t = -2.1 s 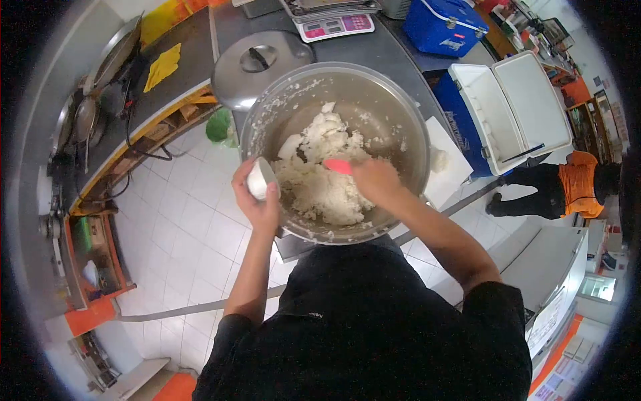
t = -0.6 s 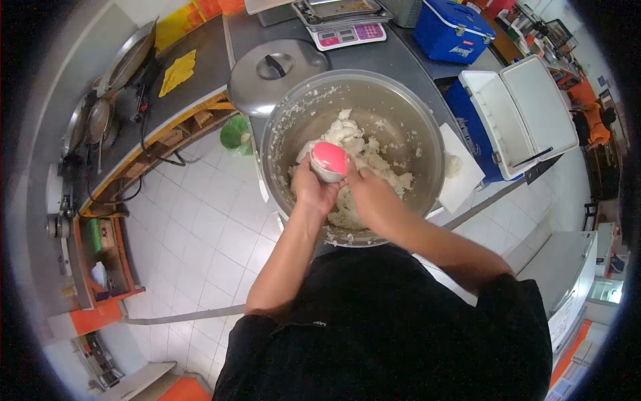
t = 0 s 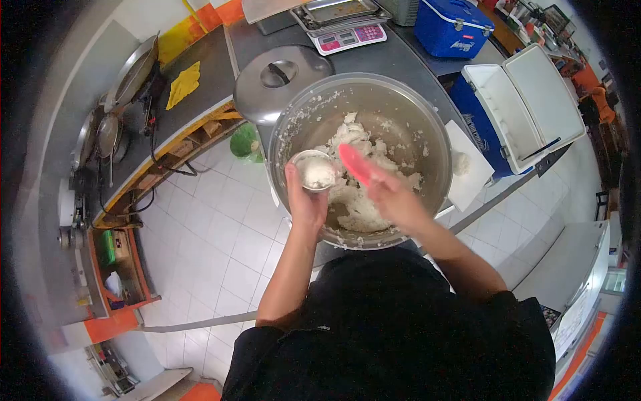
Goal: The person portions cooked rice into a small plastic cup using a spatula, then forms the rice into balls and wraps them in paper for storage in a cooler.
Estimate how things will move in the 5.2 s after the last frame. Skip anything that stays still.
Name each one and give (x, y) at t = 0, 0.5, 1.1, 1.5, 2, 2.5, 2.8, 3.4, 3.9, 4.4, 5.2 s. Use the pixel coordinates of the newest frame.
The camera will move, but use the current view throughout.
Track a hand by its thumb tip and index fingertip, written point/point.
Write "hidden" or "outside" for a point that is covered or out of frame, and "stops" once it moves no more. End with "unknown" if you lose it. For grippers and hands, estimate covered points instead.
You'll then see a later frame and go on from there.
small white cup: (314, 171) (313, 171) (331, 167) (454, 96) (415, 106) stops
pink rice spatula: (355, 163) (326, 165) (379, 153) stops
rice ball: (317, 173) (323, 170) (330, 165) (454, 93) (415, 104) stops
left hand: (289, 164)/(304, 155) (319, 165)/(311, 153) (292, 168)/(320, 143) (421, 161)/(407, 149) (475, 194)/(473, 180) (464, 190)/(463, 185) (466, 190)/(462, 183) (475, 186)/(472, 179) (476, 184)/(474, 176) (476, 187)/(471, 177) (498, 191)/(492, 179)
right hand: (370, 183)/(363, 175) (349, 187)/(339, 180) (346, 197)/(360, 120) (457, 109)/(472, 72) (442, 119)/(440, 92) (490, 172)/(482, 172) (485, 171)/(478, 166) (483, 170)/(475, 163) (488, 169)/(478, 163) (490, 172)/(480, 164) (484, 167)/(472, 158)

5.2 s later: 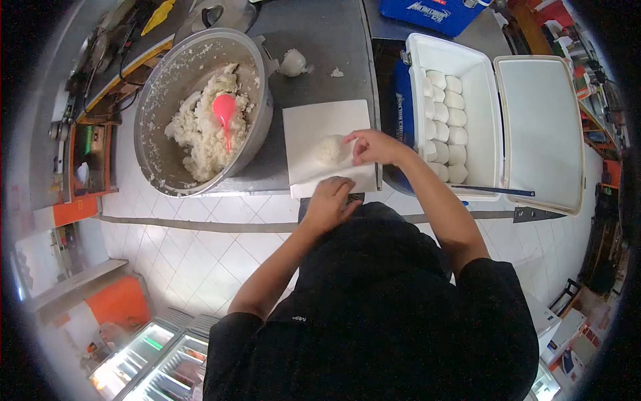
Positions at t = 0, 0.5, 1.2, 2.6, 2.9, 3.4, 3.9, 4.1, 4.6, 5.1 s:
small white cup: (292, 64) (292, 64) (292, 64) (292, 64) (292, 64) (292, 64) (286, 60) (302, 59) (334, 130) (271, 140)
rice ball: (330, 150) hidden hidden (330, 135) (358, 125) (459, 77) (419, 69) (419, 69) (420, 72) hidden
white wrapping paper sheet: (329, 147) (328, 157) (325, 146) (323, 137) (342, 126) (448, 80) (410, 74) (410, 73) (414, 76) hidden
rice ball: (293, 61) (293, 61) (293, 61) (293, 61) (293, 61) (293, 61) (300, 58) (302, 57) (317, 96) (333, 139)
left hand: (358, 204)/(352, 184) (354, 180)/(336, 149) (353, 167)/(339, 145) (317, 143)/(321, 141) (365, 118)/(361, 115) (344, 82)/(308, 82) (303, 47)/(276, 69) (312, 47)/(280, 64) (337, 152)/(332, 109) (282, 176)/(269, 108)
right hand: (353, 163)/(343, 146) (362, 156)/(369, 168) (332, 147)/(332, 146) (335, 136)/(341, 133) (364, 131)/(369, 125) (453, 74)/(474, 78) (418, 63)/(429, 68) (422, 63)/(428, 73) (417, 62)/(424, 72) (406, 48)/(409, 40)

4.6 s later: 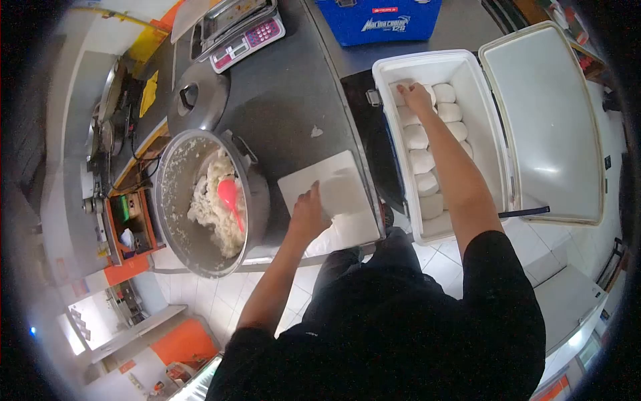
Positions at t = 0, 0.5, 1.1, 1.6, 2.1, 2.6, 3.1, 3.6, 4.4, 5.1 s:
small white cup: (319, 206) (254, 260) (161, 266) (161, 262) (147, 233) (145, 232) (175, 233) (170, 228) (176, 233) (158, 233)
pink rice spatula: (228, 194) (228, 194) (226, 191) (198, 187) (201, 177) (221, 236) (186, 217) (180, 216) (182, 215) (174, 213)
rice ball: (301, 165) (327, 203) stops
left hand: (328, 222)/(314, 182) (265, 285)/(246, 223) (164, 284)/(163, 244) (167, 281)/(161, 240) (157, 235)/(139, 228) (156, 236)/(139, 226) (163, 220)/(175, 215) (156, 215)/(170, 212) (166, 221)/(178, 219) (148, 229)/(154, 220)
right hand: (395, 86)/(408, 92) (354, 112)/(357, 97) (219, 215)/(223, 206) (194, 213)/(191, 197) (199, 191)/(203, 189) (211, 245)/(217, 244) (173, 239)/(176, 232) (186, 254)/(172, 235) (181, 246)/(171, 231) (171, 236)/(170, 228)

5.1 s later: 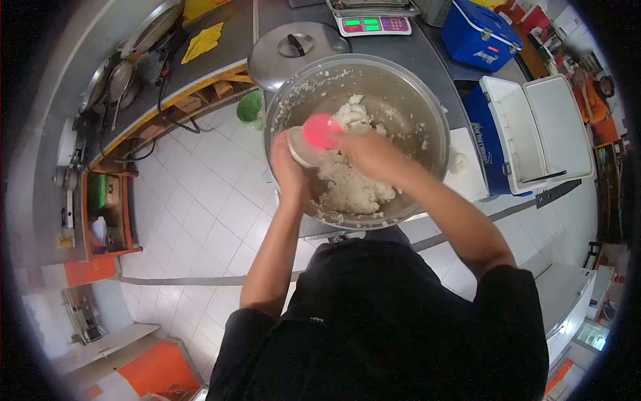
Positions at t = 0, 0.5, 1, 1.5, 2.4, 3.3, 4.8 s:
small white cup: (304, 147) (271, 152) (301, 155) (333, 163) (314, 158) (311, 149) (441, 108)
pink rice spatula: (322, 132) (328, 194) (363, 162) (337, 160) (328, 153) (343, 165) (387, 170)
left hand: (280, 138)/(293, 130) (265, 148)/(256, 139) (277, 136)/(294, 136) (302, 137)/(328, 142) (321, 146)/(321, 147) (295, 131)/(307, 131) (473, 193)/(472, 181)
right hand: (349, 149)/(337, 142) (341, 189)/(345, 185) (379, 171)/(368, 167) (366, 196)/(356, 162) (341, 184)/(338, 182) (380, 190)/(360, 162) (442, 122)/(451, 86)

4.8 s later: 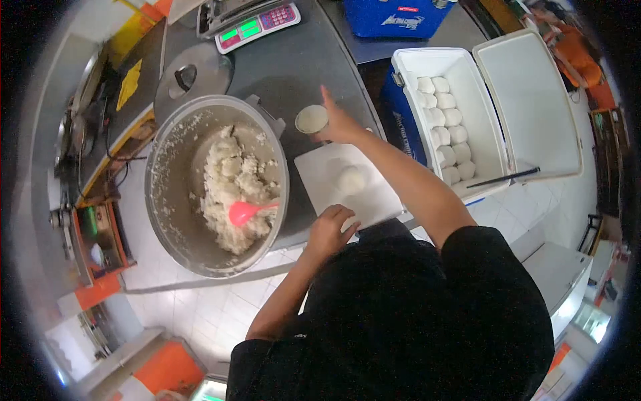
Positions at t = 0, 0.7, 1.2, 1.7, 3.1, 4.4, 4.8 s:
rice ball: (350, 180) (350, 180) (350, 180) (350, 180) hidden (366, 155) (400, 157)
white wrapping paper sheet: (348, 183) (347, 182) (348, 181) (351, 187) (356, 183) (361, 155) (394, 157)
left hand: (354, 227)/(353, 211) (349, 233)/(354, 220) (342, 221)/(342, 212) (382, 225)/(372, 202) (362, 209)/(359, 190) (362, 158)/(363, 156) (401, 157)/(382, 142)
right hand: (313, 139)/(325, 85) (385, 213)/(377, 205) (386, 206)/(376, 198) (373, 182)/(367, 170) (365, 197)/(362, 180) (366, 162)/(372, 148) (409, 166)/(409, 150)

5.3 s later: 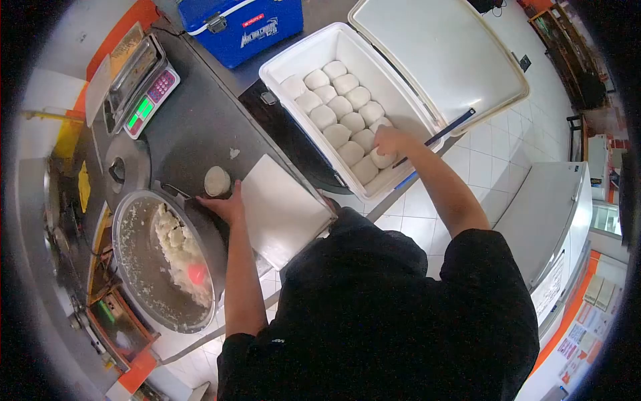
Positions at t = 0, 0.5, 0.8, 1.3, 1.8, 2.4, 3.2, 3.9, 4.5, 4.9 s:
small white cup: (216, 182) (215, 184) (260, 223) (247, 239) (142, 335) (139, 314) (147, 322) (144, 323) (148, 303) (139, 322)
pink rice spatula: (197, 273) (197, 273) (197, 273) (197, 273) (195, 276) (191, 286) (197, 296) (194, 306) (123, 311) (164, 287)
left hand: (237, 182)/(195, 196) (234, 179)/(194, 190) (270, 236)/(249, 213) (259, 250)/(232, 225) (149, 342)/(136, 331) (141, 328)/(134, 319) (140, 336)/(136, 316) (136, 333)/(133, 315) (134, 309)/(136, 295) (134, 329)/(130, 317)
right hand: (383, 152)/(380, 148) (376, 152)/(374, 147) (367, 146)/(375, 143) (281, 140)/(289, 126) (196, 271)/(191, 266) (196, 289)/(199, 284) (196, 297)/(203, 295) (194, 308)/(198, 304) (132, 321)/(131, 314) (168, 291)/(172, 286)

